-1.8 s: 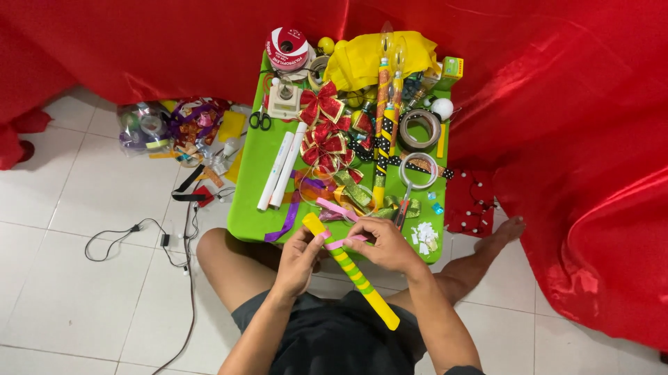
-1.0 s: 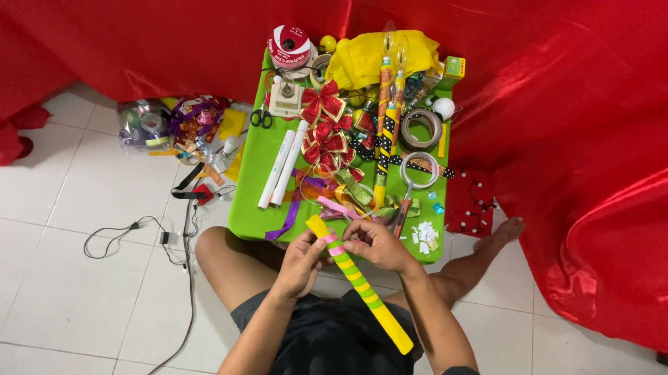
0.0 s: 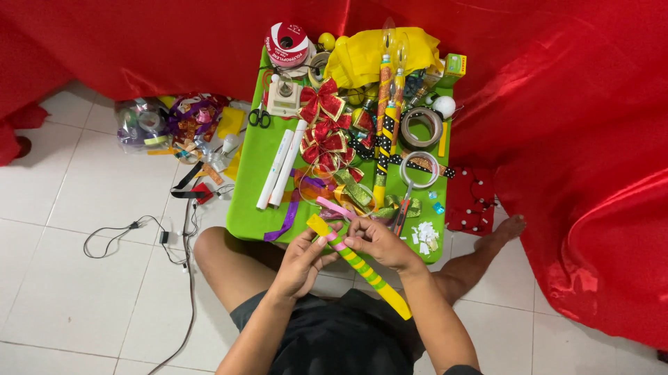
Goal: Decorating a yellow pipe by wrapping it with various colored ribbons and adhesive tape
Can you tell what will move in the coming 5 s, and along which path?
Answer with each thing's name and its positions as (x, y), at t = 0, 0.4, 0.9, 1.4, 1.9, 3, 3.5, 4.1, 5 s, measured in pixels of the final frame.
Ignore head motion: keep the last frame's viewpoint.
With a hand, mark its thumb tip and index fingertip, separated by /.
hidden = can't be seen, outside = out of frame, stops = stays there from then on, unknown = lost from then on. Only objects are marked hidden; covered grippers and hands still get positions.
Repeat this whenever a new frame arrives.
yellow pipe with green stripes: (360, 266) (345, 255) (345, 233) (344, 240) (344, 244) (344, 234) (345, 239) (346, 242) (338, 236)
pink ribbon: (337, 242) (338, 222) (350, 202) (351, 204) (353, 208) (351, 208) (349, 209) (350, 209) (339, 205)
left hand: (323, 238)/(332, 224) (318, 230)/(325, 215) (348, 252)/(343, 234) (342, 256)/(346, 240) (339, 257)/(351, 244) (341, 248)/(346, 233) (339, 248)/(354, 239) (339, 247)/(357, 242) (332, 254)/(347, 240)
right hand: (346, 240)/(352, 242) (348, 232)/(353, 232) (358, 206)/(361, 211) (359, 215)/(361, 216) (361, 219)/(364, 220) (358, 218)/(363, 221) (358, 220)/(360, 222) (360, 220)/(362, 222) (347, 216)/(351, 218)

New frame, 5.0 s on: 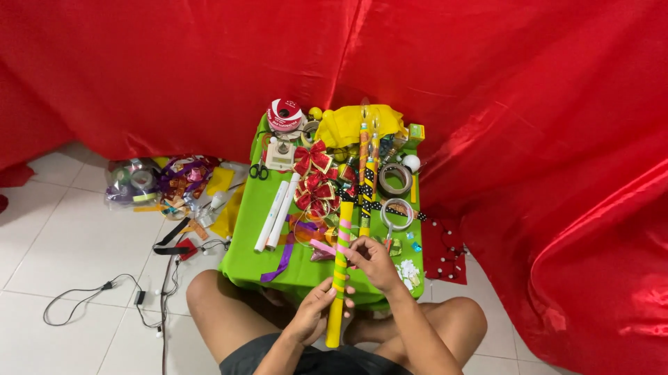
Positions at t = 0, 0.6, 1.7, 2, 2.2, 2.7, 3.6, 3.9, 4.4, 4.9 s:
yellow pipe with green stripes: (339, 273) (345, 270) (346, 271) (354, 274) (353, 288) (350, 290) (350, 289) (349, 282) (348, 269) (345, 274)
pink ribbon: (340, 244) (347, 246) (345, 245) (347, 251) (343, 264) (339, 270) (337, 268) (336, 261) stops
left hand: (335, 290)/(347, 277) (346, 291)/(353, 278) (344, 287)/(358, 278) (337, 277)/(341, 264) (336, 270)/(333, 258) (329, 267)/(330, 261) (323, 269)/(329, 256) (322, 263)/(328, 249) (329, 259)/(322, 242) (332, 260)/(330, 253)
right hand: (347, 254)/(350, 256) (353, 257)/(355, 257) (355, 256)/(357, 257) (356, 263)/(361, 263) (352, 280)/(355, 277) (349, 278)/(354, 277) (349, 275)/(351, 279) (348, 266)/(350, 273) (345, 261)/(347, 265) (351, 264)/(354, 269)

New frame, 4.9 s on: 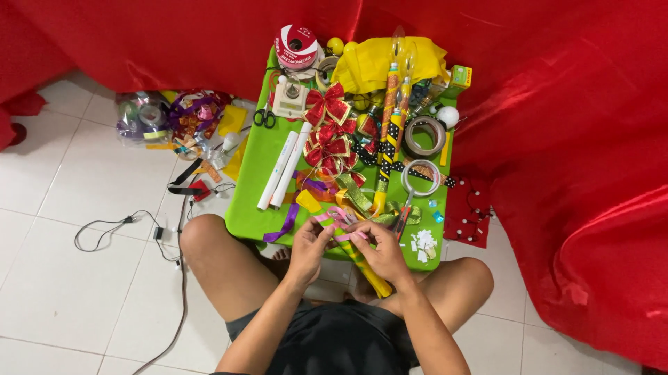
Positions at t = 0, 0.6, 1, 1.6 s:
pink ribbon: (340, 225) (341, 233) (345, 238) (345, 239)
left hand: (333, 227)/(331, 219) (342, 248)/(335, 226) (342, 261)/(339, 239) (340, 259)/(339, 243)
right hand: (351, 235)/(355, 240) (353, 241)/(356, 244) (355, 249)/(359, 249) (355, 251)/(357, 248)

